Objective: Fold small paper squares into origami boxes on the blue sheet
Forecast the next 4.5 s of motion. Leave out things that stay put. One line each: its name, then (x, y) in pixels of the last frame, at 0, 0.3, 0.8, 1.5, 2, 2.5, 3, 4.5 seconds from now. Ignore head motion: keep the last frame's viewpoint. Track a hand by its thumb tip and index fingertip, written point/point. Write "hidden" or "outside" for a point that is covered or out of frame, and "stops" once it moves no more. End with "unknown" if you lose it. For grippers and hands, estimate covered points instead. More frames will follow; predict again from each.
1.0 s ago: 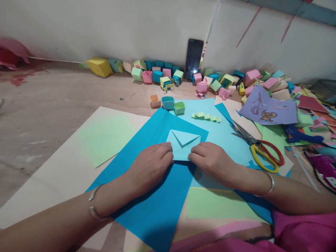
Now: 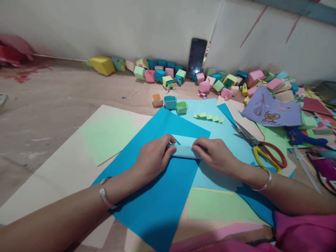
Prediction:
light blue folded paper: (184, 148) (184, 147) (184, 147) (186, 154) (183, 147) (183, 147) (182, 144) (185, 157)
left hand: (174, 147)/(173, 144) (175, 147)/(173, 142) (175, 148)/(172, 144) (176, 151)/(178, 136) (173, 142)/(171, 134) (175, 145)/(177, 142) (177, 146)/(178, 138) (178, 165)/(178, 156)
right hand: (194, 148)/(194, 151) (193, 148)/(195, 151) (193, 148)/(198, 150) (190, 155)/(191, 152) (192, 149)/(195, 148) (191, 146)/(192, 146) (190, 144)/(190, 142) (201, 158)/(196, 151)

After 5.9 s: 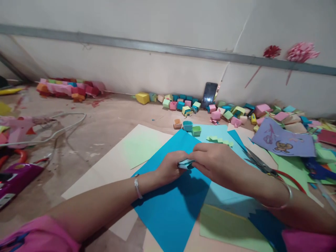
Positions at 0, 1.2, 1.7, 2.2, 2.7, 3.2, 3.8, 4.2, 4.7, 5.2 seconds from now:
light blue folded paper: (185, 164) (196, 166) (195, 168) (197, 168) (196, 171) (196, 172) (195, 173) (193, 165) (189, 156) (187, 159)
left hand: (189, 165)/(192, 167) (193, 173)/(198, 174) (193, 174)/(197, 175) (197, 172)/(199, 172) (197, 172)/(196, 174) (196, 170)/(194, 174) (195, 173)/(194, 178) (190, 163)/(189, 169) (179, 156)/(182, 161) (180, 155)/(181, 161)
right hand: (197, 161)/(192, 165) (204, 160)/(209, 167) (201, 161)/(207, 168) (205, 161)/(211, 170) (203, 168)/(210, 178) (207, 171)/(208, 181) (204, 170)/(210, 182) (203, 163)/(201, 167) (189, 160)/(190, 158) (189, 156)/(191, 158)

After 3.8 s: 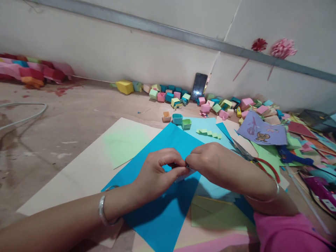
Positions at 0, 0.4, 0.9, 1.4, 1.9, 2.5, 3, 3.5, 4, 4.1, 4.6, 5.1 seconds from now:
light blue folded paper: (186, 169) (185, 161) (180, 152) (178, 155) (178, 154) (165, 125) (175, 132) (178, 132) (179, 136) (180, 137) (182, 140) (181, 142)
left hand: (187, 168)/(186, 174) (182, 159)/(181, 166) (170, 152)/(173, 159) (171, 151)/(172, 158) (176, 153)/(175, 157) (169, 137)/(175, 134) (167, 139)/(176, 130) (162, 146)/(175, 132) (161, 148)/(175, 133) (160, 149)/(175, 135) (163, 150)/(178, 140) (170, 148)/(179, 146)
right hand: (196, 165)/(202, 177) (195, 158)/(192, 163) (181, 156)/(181, 154) (181, 152)/(183, 154) (181, 151)/(186, 156) (167, 155)/(171, 157) (186, 132)/(184, 126) (183, 136)/(183, 125) (192, 128)/(183, 127) (193, 129)/(184, 131) (192, 131)/(186, 134) (188, 132)/(187, 136)

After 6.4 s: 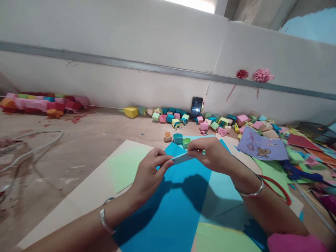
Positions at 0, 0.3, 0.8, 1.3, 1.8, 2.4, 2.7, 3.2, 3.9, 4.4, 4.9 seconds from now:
light blue folded paper: (181, 159) (180, 160) (174, 166) (179, 163) (169, 152) (171, 157) (170, 160) (170, 163) (168, 166) (167, 167) (164, 179)
left hand: (172, 160)/(175, 161) (172, 161)/(174, 161) (174, 165)/(173, 166) (174, 163)/(172, 166) (164, 152)/(165, 155) (166, 156)/(168, 159) (168, 157)/(168, 160) (169, 158)/(169, 161) (169, 159)/(168, 161) (169, 157)/(166, 161) (173, 158)/(171, 163)
right hand: (190, 152)/(191, 156) (188, 154)/(189, 159) (173, 164)/(179, 167) (185, 156)/(188, 162) (179, 162)/(181, 152) (177, 158)/(180, 157) (178, 156)/(182, 159) (179, 154)/(180, 149) (176, 162)/(174, 161) (177, 160)/(179, 166) (175, 161)/(177, 166)

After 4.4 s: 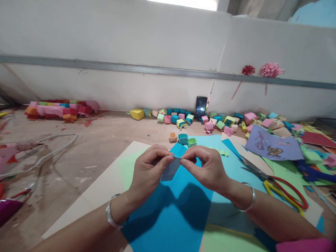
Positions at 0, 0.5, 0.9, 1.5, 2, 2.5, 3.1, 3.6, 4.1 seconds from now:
light blue folded paper: (172, 167) (170, 179) (175, 166) (179, 169) (179, 174) (182, 173) (183, 173) (181, 172) (185, 173)
left hand: (174, 157)/(171, 161) (178, 159)/(176, 163) (179, 163)/(177, 166) (174, 168)/(174, 169) (172, 171)/(174, 176) (166, 178)/(168, 185) (176, 174)/(181, 176) (175, 178)/(175, 182) (175, 176)/(186, 178)
right hand: (182, 161)/(184, 166) (180, 161)/(183, 166) (184, 153)/(183, 156) (191, 161)/(192, 164) (189, 166)/(186, 168) (195, 174)/(196, 178) (196, 173)/(196, 177) (180, 185)/(178, 180) (201, 184)/(201, 190)

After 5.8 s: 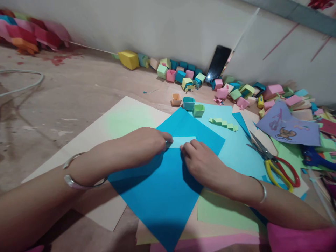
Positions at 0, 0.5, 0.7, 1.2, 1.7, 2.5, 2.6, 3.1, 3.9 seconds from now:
light blue folded paper: (180, 141) (178, 142) (182, 142) (182, 143) (182, 147) (181, 153) (181, 151) (181, 150) (183, 133)
right hand: (186, 154)/(186, 156) (191, 144)/(187, 144) (204, 146)/(203, 151) (190, 150)/(189, 141) (199, 137)/(192, 141) (183, 146)/(188, 150) (186, 146)/(187, 149) (199, 145)/(186, 146) (199, 125)/(194, 122)

